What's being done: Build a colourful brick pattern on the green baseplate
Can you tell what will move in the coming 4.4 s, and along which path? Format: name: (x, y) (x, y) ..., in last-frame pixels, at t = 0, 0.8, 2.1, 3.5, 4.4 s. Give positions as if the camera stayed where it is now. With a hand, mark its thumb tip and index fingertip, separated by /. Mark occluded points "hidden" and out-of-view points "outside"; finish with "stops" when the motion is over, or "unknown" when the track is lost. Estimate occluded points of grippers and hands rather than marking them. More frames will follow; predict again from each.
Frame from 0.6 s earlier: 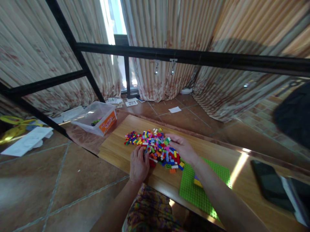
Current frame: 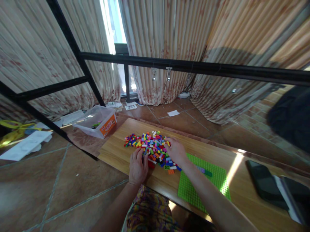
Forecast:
red square brick: hidden hidden hidden (217, 178) (209, 176)
blue rectangular brick: hidden (159, 168) (186, 182) (162, 148) hidden
left hand: (147, 156)/(145, 149) (153, 166)/(150, 153) (176, 176)/(178, 175) (164, 149)/(165, 146) (198, 180)/(200, 176)
right hand: (165, 144)/(164, 141) (162, 165)/(160, 162) (193, 181)/(184, 180) (216, 178)/(216, 174) (215, 176)/(211, 173)

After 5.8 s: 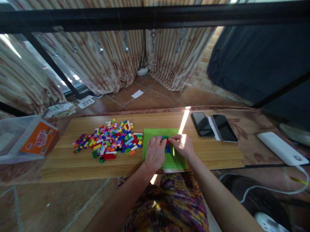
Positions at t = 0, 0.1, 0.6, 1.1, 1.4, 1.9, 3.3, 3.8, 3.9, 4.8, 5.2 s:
left hand: (163, 146)/(166, 142) (164, 147)/(168, 142) (166, 146)/(167, 144) (163, 145)/(166, 143) (148, 147)/(151, 141) (127, 162)/(130, 155) (128, 163)/(131, 160) (130, 162)/(131, 160) (130, 163)/(131, 160) (128, 160)/(125, 150) (128, 159)/(127, 154)
right hand: (170, 139)/(170, 141) (170, 139)/(170, 141) (170, 139)/(169, 142) (170, 138)/(170, 143) (170, 142)/(170, 143) (169, 142)/(171, 145) (133, 146)/(131, 146) (132, 150)/(129, 147) (131, 150)/(129, 149) (133, 154)/(127, 150) (129, 157)/(126, 155)

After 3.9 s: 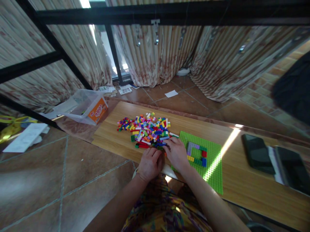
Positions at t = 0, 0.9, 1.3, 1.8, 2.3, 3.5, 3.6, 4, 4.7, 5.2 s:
left hand: (161, 157)/(162, 155) (161, 155)/(161, 143) (161, 153)/(161, 149) (162, 154)/(161, 149) (161, 154)/(162, 151) (161, 154)/(158, 143) (160, 154)/(160, 144) (159, 154)/(161, 150) (157, 152)/(160, 150) (157, 152)/(159, 150)
right hand: (165, 146)/(163, 144) (167, 151)/(162, 145) (164, 152)/(161, 149) (162, 152)/(163, 150) (163, 152)/(163, 155) (164, 145)/(161, 145) (163, 148)/(158, 146) (163, 152)/(157, 143) (168, 148)/(165, 143) (164, 151)/(160, 146)

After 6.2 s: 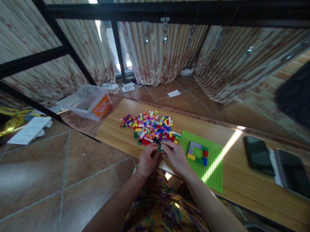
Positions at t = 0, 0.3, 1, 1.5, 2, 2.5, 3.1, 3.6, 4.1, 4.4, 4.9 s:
small light blue brick: (162, 146) (166, 144) (219, 157) (212, 156) (208, 153) (170, 141) hidden hidden hidden hidden hidden
small green brick: (159, 149) (159, 148) (161, 147) (162, 147) (161, 147) (160, 146) (161, 147) (162, 148) (162, 149) (160, 148) (199, 149)
right hand: (161, 145)/(159, 145) (166, 143)/(163, 140) (220, 158)/(218, 157) (213, 156)/(209, 154) (209, 154)/(206, 152) (170, 143)/(167, 140) (166, 146)/(161, 144) (171, 143)/(167, 137) (164, 150)/(161, 135) (163, 150)/(161, 134) (204, 150)/(200, 147)

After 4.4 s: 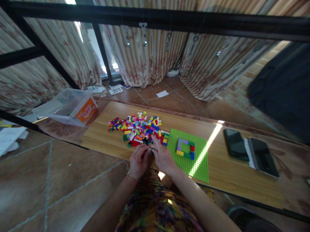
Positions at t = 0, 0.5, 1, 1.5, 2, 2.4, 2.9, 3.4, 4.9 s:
small green brick: (150, 149) (186, 146) (193, 151) (193, 151) (192, 150) (192, 151) (192, 151) (192, 151) hidden
right hand: (153, 150)/(150, 135) (190, 146)/(186, 143) (196, 151)/(193, 150) (196, 151)/(193, 152) (197, 152)/(192, 152) (198, 153)/(192, 153) (201, 154)/(192, 151) (200, 155)/(192, 151) (183, 147)/(188, 135)

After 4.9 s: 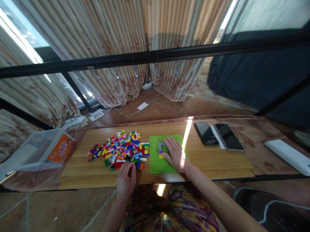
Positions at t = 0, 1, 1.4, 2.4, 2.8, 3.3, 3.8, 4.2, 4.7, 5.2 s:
long white brick: (146, 143) (146, 143) (146, 143) (146, 143) (146, 143) (146, 143) (146, 143) (146, 144) (154, 140) (165, 144)
left hand: (135, 167)/(135, 164) (129, 164)/(130, 161) (130, 164)/(131, 161) (128, 165)/(131, 161) (149, 148)/(146, 141) (142, 150)/(146, 143) (141, 148)/(145, 140) (141, 150)/(147, 141) (151, 141)/(154, 139) (155, 142)/(157, 140)
right hand: (163, 153)/(164, 140) (198, 157)/(198, 155) (198, 157)/(197, 154) (199, 156)/(195, 151) (197, 153)/(195, 152) (152, 140)/(148, 139) (149, 145)/(146, 144) (149, 145)/(147, 145) (155, 141)/(153, 139) (167, 144)/(165, 144)

